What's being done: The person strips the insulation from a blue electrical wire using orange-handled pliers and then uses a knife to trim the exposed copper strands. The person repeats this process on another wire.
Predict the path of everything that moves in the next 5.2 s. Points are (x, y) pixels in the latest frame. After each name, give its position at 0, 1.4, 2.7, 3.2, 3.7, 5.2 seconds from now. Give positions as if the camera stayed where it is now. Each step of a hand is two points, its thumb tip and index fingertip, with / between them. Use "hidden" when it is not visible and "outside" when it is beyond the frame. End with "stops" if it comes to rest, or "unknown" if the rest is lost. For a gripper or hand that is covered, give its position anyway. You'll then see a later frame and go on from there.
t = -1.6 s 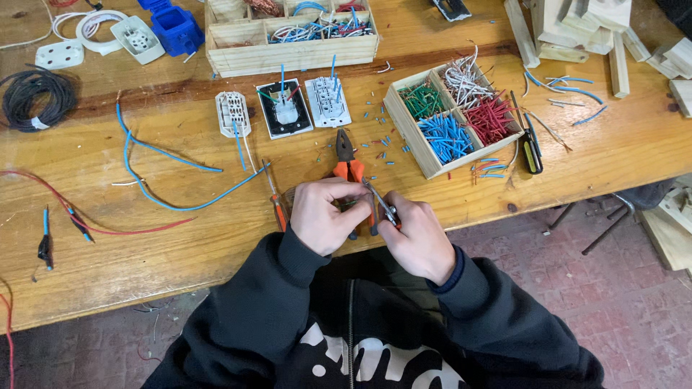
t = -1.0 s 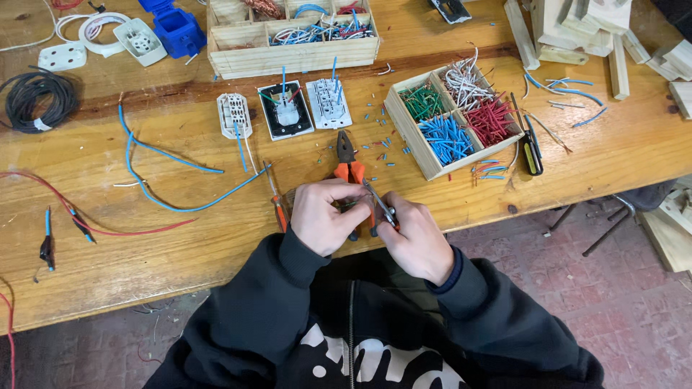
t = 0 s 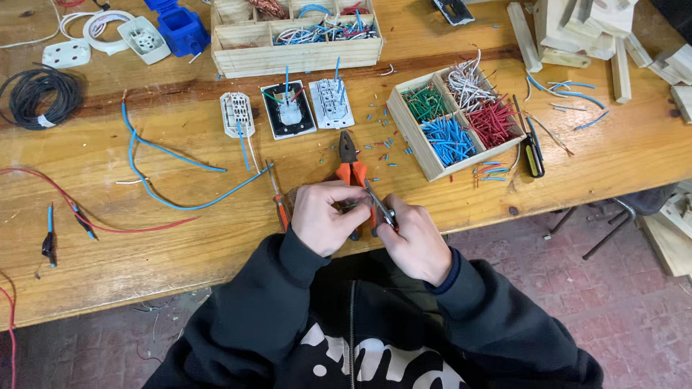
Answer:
short green wire: (353, 202) (363, 209) (365, 209) (365, 210) (365, 210) hidden
left hand: (371, 197)/(373, 199) (371, 211)/(374, 214) (363, 214)/(372, 211) stops

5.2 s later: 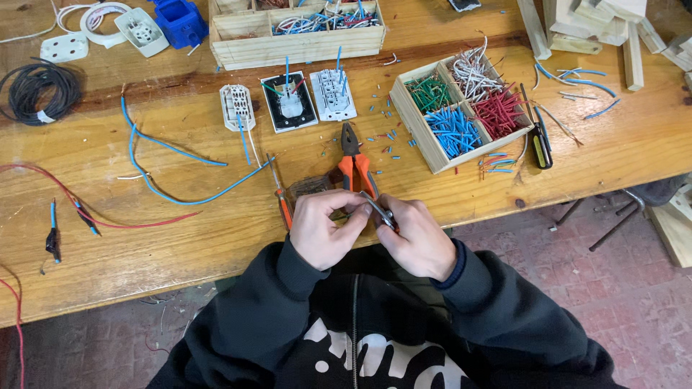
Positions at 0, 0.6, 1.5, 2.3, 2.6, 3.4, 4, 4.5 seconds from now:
small orange-handled cutting pliers: (388, 218) (387, 218) (387, 217) (387, 219) (386, 219) (386, 212) (399, 210) (390, 204)
right hand: (383, 225)/(382, 227) (381, 229)/(382, 230) (383, 228)/(381, 229) (381, 231)/(383, 230) (381, 231)/(384, 231) (382, 232)/(378, 220) (385, 221)/(380, 200) (382, 213)/(383, 213)

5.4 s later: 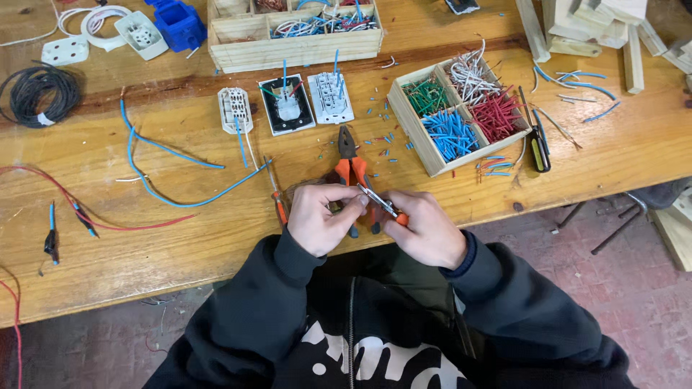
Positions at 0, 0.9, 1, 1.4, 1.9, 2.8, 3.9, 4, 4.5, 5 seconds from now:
small orange-handled cutting pliers: (388, 207) (379, 209) (378, 210) (380, 211) (380, 211) (385, 204) (380, 215) (380, 215) (379, 217) (378, 220)
left hand: (363, 198)/(370, 197) (353, 200)/(362, 200) (352, 200)/(362, 201) (354, 200)/(363, 202) (355, 200)/(365, 203) (360, 194)/(367, 187) (355, 203)/(360, 199) stops
right hand: (385, 220)/(382, 219) (380, 220)/(376, 221) (380, 220)/(377, 220) (379, 219)/(379, 221) (379, 221)/(377, 218) (385, 218)/(380, 217) (377, 228)/(374, 227) stops

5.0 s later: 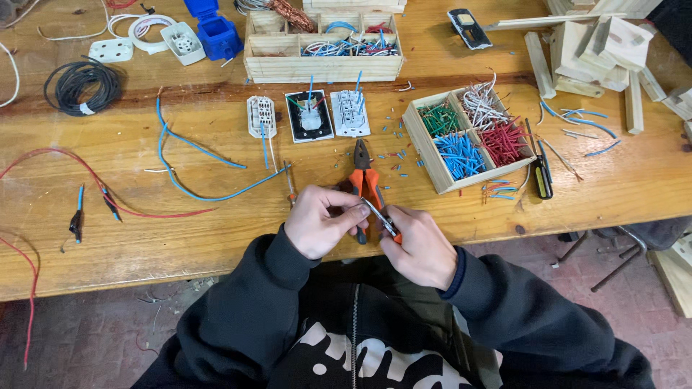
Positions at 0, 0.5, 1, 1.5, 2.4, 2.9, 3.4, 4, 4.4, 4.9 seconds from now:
small orange-handled cutting pliers: (389, 226) (389, 224) (388, 227) (391, 228) (406, 249) (401, 249) (393, 240) (393, 237) stops
short green wire: hidden hidden hidden (356, 213) (347, 231) (340, 244) (346, 238) (347, 236) stops
left hand: (367, 211)/(373, 209) (368, 210)/(373, 208) (366, 213)/(370, 208) (366, 220)/(371, 214) (368, 242)/(374, 243) (370, 226)/(373, 228) (368, 220)/(372, 224) stops
right hand: (387, 237)/(385, 234) (387, 235)/(386, 234) (385, 238)/(385, 236) (385, 245)/(383, 245) (372, 244)/(369, 239) (392, 262)/(386, 251) (392, 253)/(389, 250) (393, 250)/(389, 246) stops

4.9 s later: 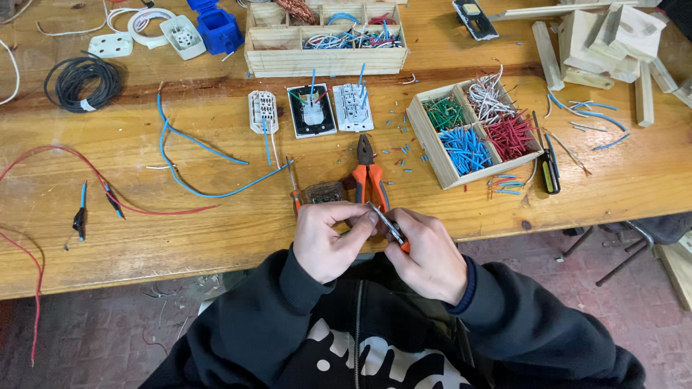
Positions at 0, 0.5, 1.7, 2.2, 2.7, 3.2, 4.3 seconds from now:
small orange-handled cutting pliers: (395, 231) (393, 230) (394, 228) (396, 225) (391, 221) (390, 217) (393, 224)
short green wire: (348, 230) hidden hidden hidden hidden hidden (362, 215)
left hand: (372, 215)/(380, 220) (369, 215)/(379, 219) (372, 218)/(378, 213) (373, 215)/(380, 212) (371, 208)/(377, 207) (367, 206)/(373, 202) (372, 218)/(380, 236)
right hand: (395, 243)/(391, 239) (393, 245)/(385, 236) (389, 244)/(386, 240) (392, 239)/(388, 237) (391, 231)/(385, 221) (387, 226)/(385, 220) (396, 231)/(382, 215)

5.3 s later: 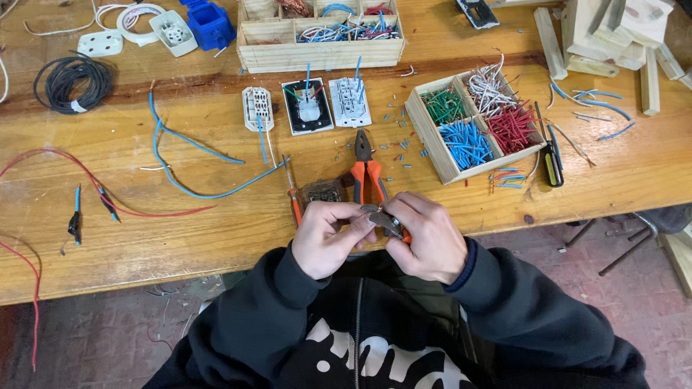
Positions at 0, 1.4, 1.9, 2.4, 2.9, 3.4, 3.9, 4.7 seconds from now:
left hand: (373, 218)/(380, 223) (377, 218)/(383, 227) (375, 215)/(382, 227) (375, 219)/(381, 227) (376, 219)/(381, 223) (375, 221)/(381, 222) (375, 218)/(380, 219) (373, 211)/(377, 208)
right hand: (394, 231)/(384, 219) (396, 232)/(390, 225) (395, 232)/(390, 224) (396, 233)/(394, 229) (400, 233)/(398, 234) (395, 234)/(397, 236) (400, 232)/(392, 234) (388, 223)/(398, 230)

